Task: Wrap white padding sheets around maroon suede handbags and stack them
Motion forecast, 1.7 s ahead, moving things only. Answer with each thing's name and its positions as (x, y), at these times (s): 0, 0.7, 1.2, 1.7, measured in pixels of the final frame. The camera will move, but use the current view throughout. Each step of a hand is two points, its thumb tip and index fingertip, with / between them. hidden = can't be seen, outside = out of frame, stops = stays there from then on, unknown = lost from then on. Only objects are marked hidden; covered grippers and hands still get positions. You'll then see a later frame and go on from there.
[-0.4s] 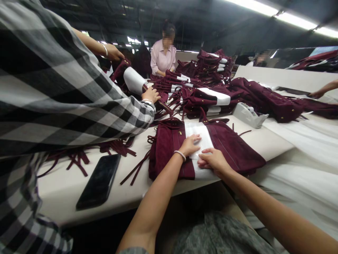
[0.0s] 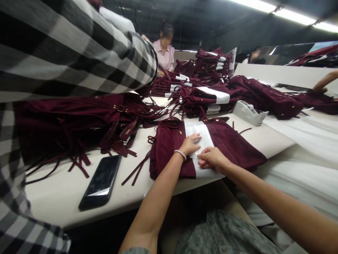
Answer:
white padding sheet: (201, 147) (203, 147) (202, 145) (204, 153)
right hand: (197, 156)/(202, 154) (199, 168)/(206, 166) (201, 172)/(194, 159) (205, 140)/(198, 138)

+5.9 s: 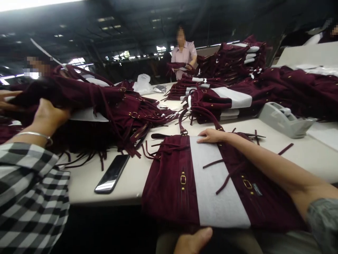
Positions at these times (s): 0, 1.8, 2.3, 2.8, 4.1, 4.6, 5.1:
maroon suede handbag: (219, 182) (221, 177) (225, 177) (211, 171) (207, 175) (210, 176) (211, 175)
white padding sheet: (215, 183) (220, 180) (220, 181) (213, 174) (212, 178) stops
left hand: (184, 205)/(201, 221) (164, 187)/(161, 172) (168, 140)/(167, 146) (168, 144)/(165, 145) unknown

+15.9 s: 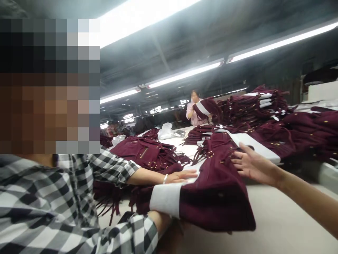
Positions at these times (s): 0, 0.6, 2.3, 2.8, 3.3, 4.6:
maroon suede handbag: (206, 187) (200, 228) (234, 243) (239, 249) (239, 244) (240, 245)
white padding sheet: (168, 198) (181, 225) outside outside outside (213, 243)
left hand: (198, 186)/(199, 181) (203, 224)/(209, 214) outside/(196, 247) outside outside outside
right hand: (237, 145)/(227, 153) (244, 204)/(243, 196) (273, 252)/(262, 233) outside/(237, 246) unknown

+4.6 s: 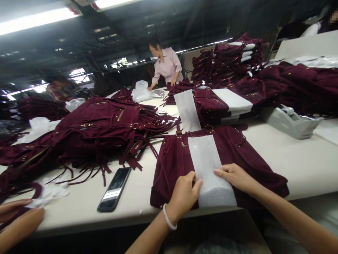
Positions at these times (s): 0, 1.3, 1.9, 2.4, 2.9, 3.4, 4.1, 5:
white padding sheet: (210, 169) (206, 171) (209, 170) (216, 167) (212, 164) (203, 167) (203, 176) (220, 191)
left hand: (202, 181)/(200, 186) (199, 178)/(196, 182) (198, 180)/(197, 180) (193, 173)/(194, 171) (181, 179)/(172, 165) (177, 178)/(166, 164) (173, 178)/(170, 167) (191, 170)/(196, 153)
right hand: (214, 171)/(220, 181) (203, 129)/(206, 130) (216, 165)/(208, 165) (218, 168)/(209, 165) (223, 172)/(208, 164) (220, 170)/(210, 167) (215, 172)/(213, 172) (215, 176)/(220, 177)

